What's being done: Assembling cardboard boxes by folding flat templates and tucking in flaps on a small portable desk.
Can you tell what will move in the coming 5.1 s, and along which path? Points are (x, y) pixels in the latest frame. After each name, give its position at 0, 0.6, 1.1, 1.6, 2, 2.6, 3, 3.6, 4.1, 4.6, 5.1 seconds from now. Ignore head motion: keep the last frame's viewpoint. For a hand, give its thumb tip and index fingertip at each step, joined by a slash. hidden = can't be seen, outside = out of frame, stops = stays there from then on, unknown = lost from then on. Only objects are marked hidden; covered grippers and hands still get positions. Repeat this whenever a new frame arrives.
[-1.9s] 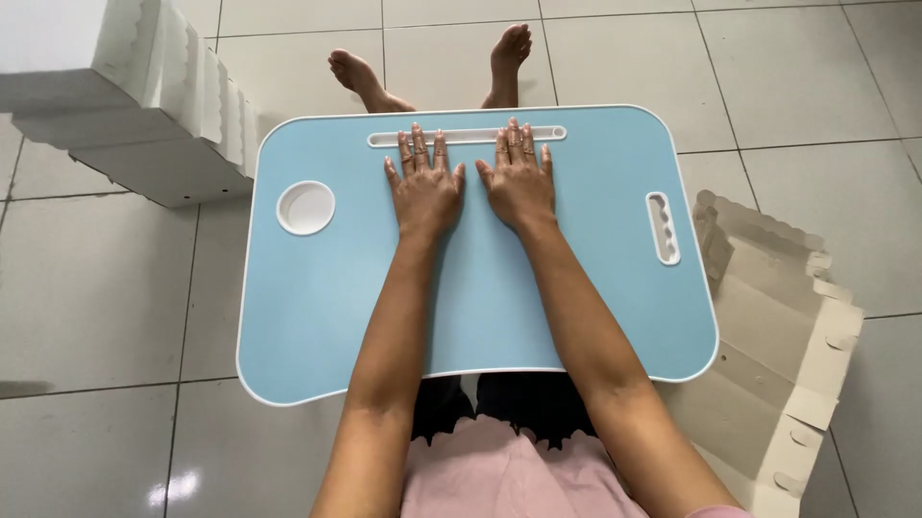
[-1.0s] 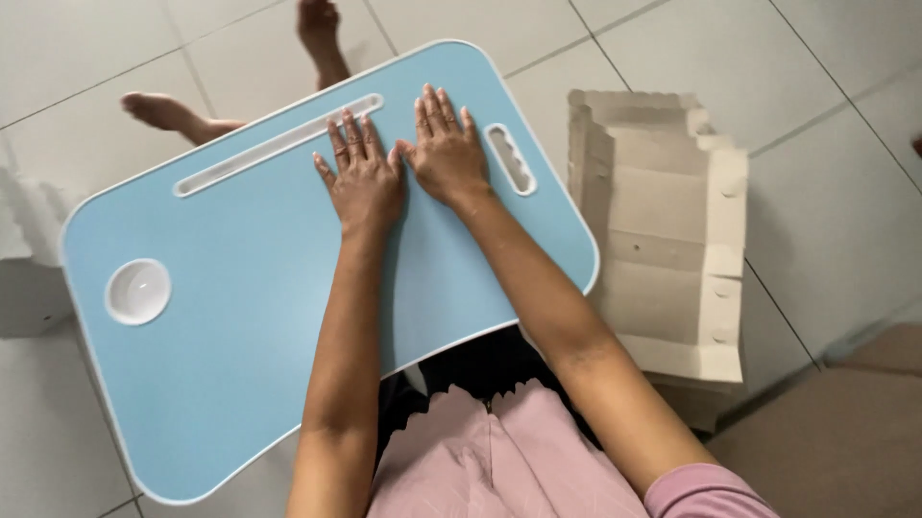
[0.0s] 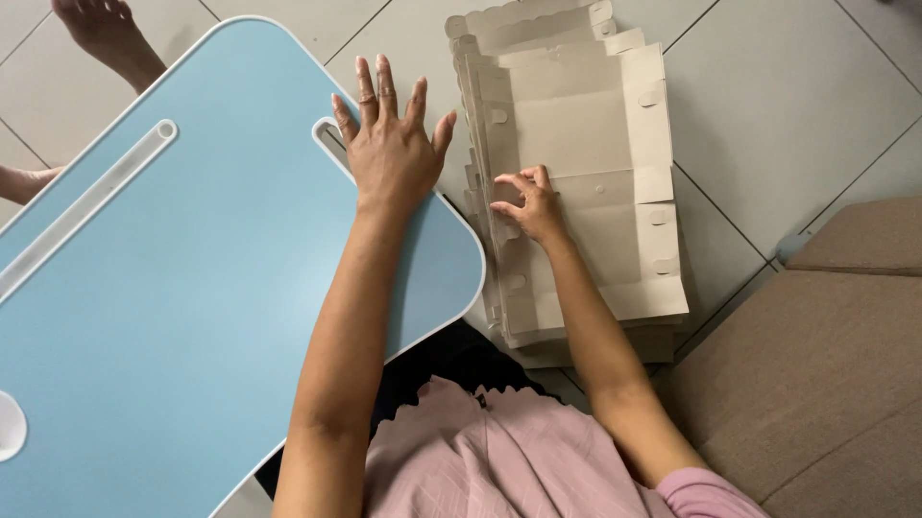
white and brown cardboard box template: (583, 187) (584, 186) (560, 187) (181, 343) (177, 332) (184, 340) (186, 334) (183, 328) (107, 354) (163, 291) (159, 274)
left hand: (453, 115)/(422, 79) (447, 122)/(420, 81) (561, 146)/(532, 104) (25, 388)/(26, 341) outside (176, 494)/(122, 495) (283, 471)/(229, 448) (232, 495)/(196, 465) outside (93, 380)/(4, 356) (198, 332)/(132, 289)
right hand: (491, 205)/(497, 182) (554, 184)/(544, 175) (587, 144)/(568, 121) (108, 435)/(32, 391) (349, 462)/(278, 407) (331, 332)/(331, 321) (309, 469)/(258, 409) (333, 412)/(289, 380) (148, 298)/(153, 248) (234, 239)/(194, 199) (82, 201)/(62, 152)

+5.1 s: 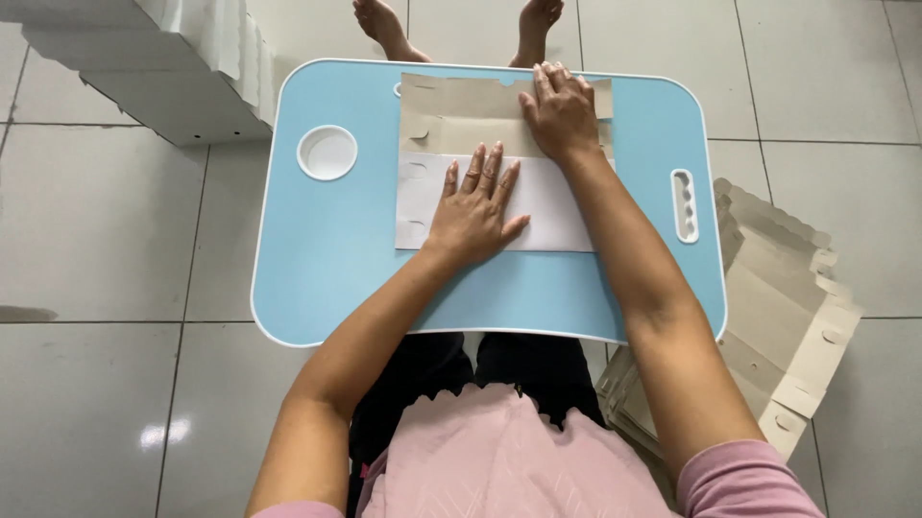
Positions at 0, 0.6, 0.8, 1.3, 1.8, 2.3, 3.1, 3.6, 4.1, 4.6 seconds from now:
white and brown cardboard box template: (504, 164) (513, 178) (515, 173) (516, 177) (516, 176) (516, 179) (515, 178) (523, 163) (527, 145) (525, 181)
left hand: (529, 216)/(516, 160) (502, 188)/(496, 155) (514, 172)/(496, 130) (531, 178)/(524, 133) (477, 156)/(468, 120) (480, 169)/(468, 126) (447, 203)/(443, 160) (470, 192)/(478, 129) (470, 180)/(480, 171) (483, 287)/(481, 243)
right hand: (522, 94)/(535, 64) (536, 153)/(540, 151) (512, 156)/(518, 143) (551, 152)/(568, 120) (527, 151)/(541, 120) (558, 151)/(582, 119) (572, 195)/(579, 157) (548, 179)/(555, 139) (579, 191)/(589, 197) (521, 294)/(520, 254)

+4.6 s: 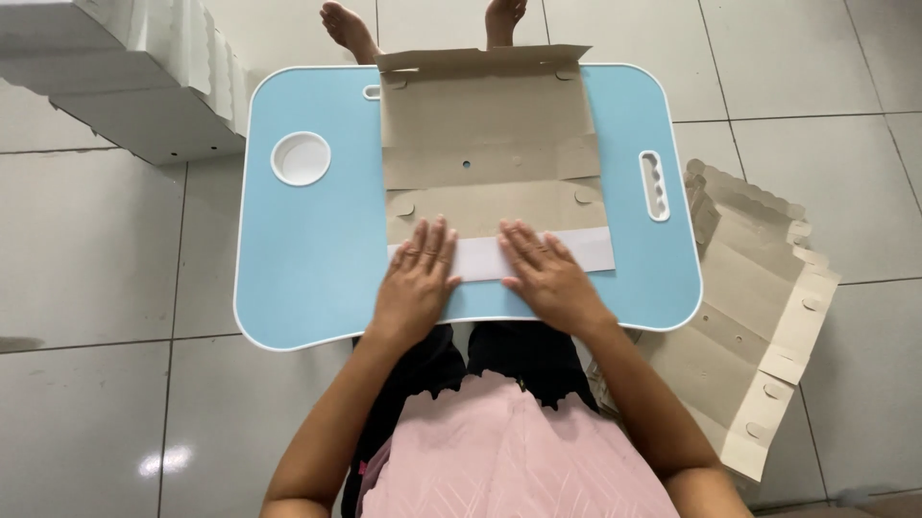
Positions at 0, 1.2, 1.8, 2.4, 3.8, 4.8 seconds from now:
white and brown cardboard box template: (494, 170) (478, 182) (474, 181) (470, 180) (477, 185) (488, 188)
left hand: (461, 277)/(456, 234) (518, 360)/(525, 301) (504, 324)/(527, 299) (357, 244)/(345, 201) (462, 219)/(459, 187) (429, 101)/(425, 69)
right hand: (499, 281)/(496, 241) (534, 297)/(559, 270) (582, 184)/(573, 161) (502, 213)/(515, 171) (501, 106)/(495, 78) (500, 102)/(568, 32)

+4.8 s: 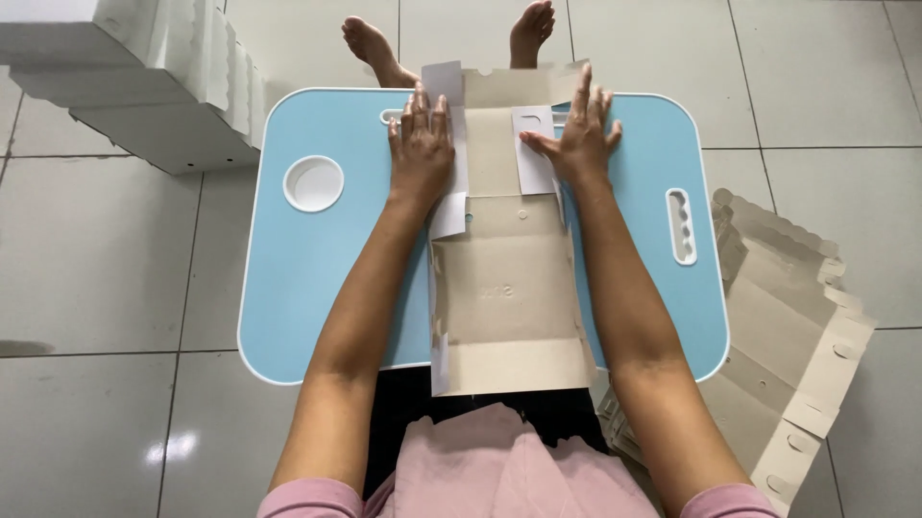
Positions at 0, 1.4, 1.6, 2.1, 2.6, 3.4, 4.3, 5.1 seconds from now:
white and brown cardboard box template: (500, 223) (499, 230) (499, 225) (495, 230) (482, 218) (465, 210) stops
left hand: (444, 131)/(440, 98) (429, 356)/(412, 306) (460, 397)/(441, 372) (432, 349)/(431, 333) (511, 367)/(500, 327) (516, 336)/(514, 302) (513, 326)/(515, 314) (531, 328)/(536, 313)
right hand: (517, 133)/(592, 65) (591, 387)/(639, 291) (561, 388)/(578, 361) (581, 353)/(574, 344) (557, 314)/(569, 337) (544, 308)/(544, 292) (527, 302)/(528, 289) (539, 296)/(537, 297)

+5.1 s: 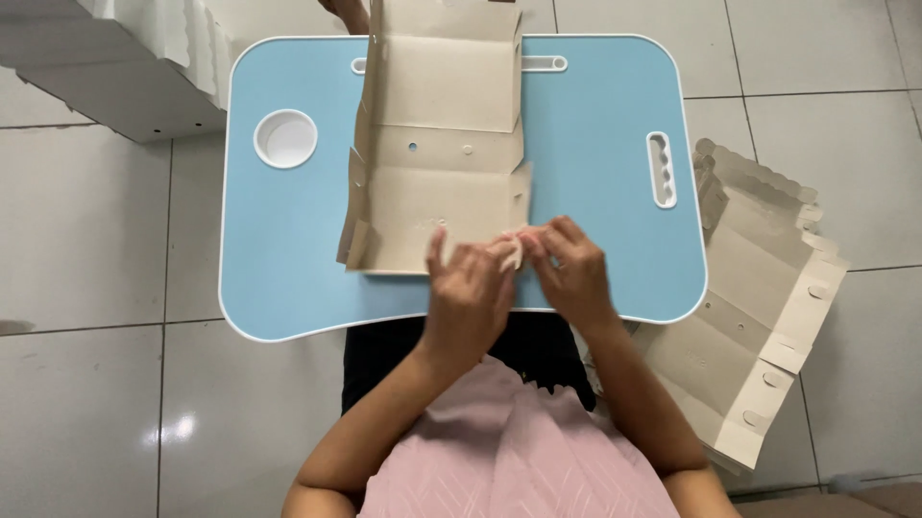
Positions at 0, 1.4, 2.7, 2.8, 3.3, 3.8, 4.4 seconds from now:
white and brown cardboard box template: (439, 147) (490, 147) (471, 154) (470, 154) (475, 153) (451, 123) (464, 123)
left hand: (515, 265)/(519, 249) (467, 269)/(456, 229) (427, 248)/(403, 217) (401, 208)/(386, 181) (555, 103)/(549, 103) (513, 65)/(509, 68) (517, 134)/(527, 139)
right hand: (523, 236)/(521, 238) (514, 278)/(510, 259) (452, 293)/(444, 276) (502, 247)/(502, 232) (559, 163)/(580, 183) (545, 132)/(577, 159) (547, 139)/(546, 142)

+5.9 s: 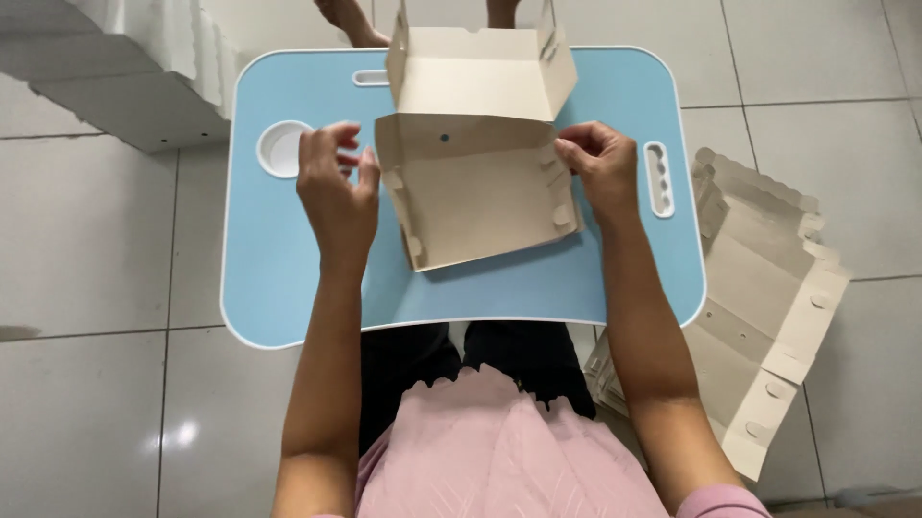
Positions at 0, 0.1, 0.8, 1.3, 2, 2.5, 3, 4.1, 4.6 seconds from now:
white and brown cardboard box template: (475, 141) (477, 141) (473, 140) (489, 151) (478, 148) (466, 155) (465, 128) (433, 105) (440, 98)
left hand: (364, 152)/(356, 128) (366, 168)/(347, 150) (384, 196)/(366, 168) (420, 195)/(397, 164) (404, 175)/(403, 157) (362, 101)/(381, 110) (398, 110)/(390, 106) (488, 119)/(503, 91) (513, 128)/(513, 102)
right hand: (555, 143)/(562, 137) (559, 137)/(566, 127) (417, 132)/(404, 139) (447, 199)/(435, 177) (413, 223)/(408, 181) (569, 78)/(545, 93) (540, 92)/(543, 92) (549, 128)/(542, 119) (549, 132)/(540, 126)

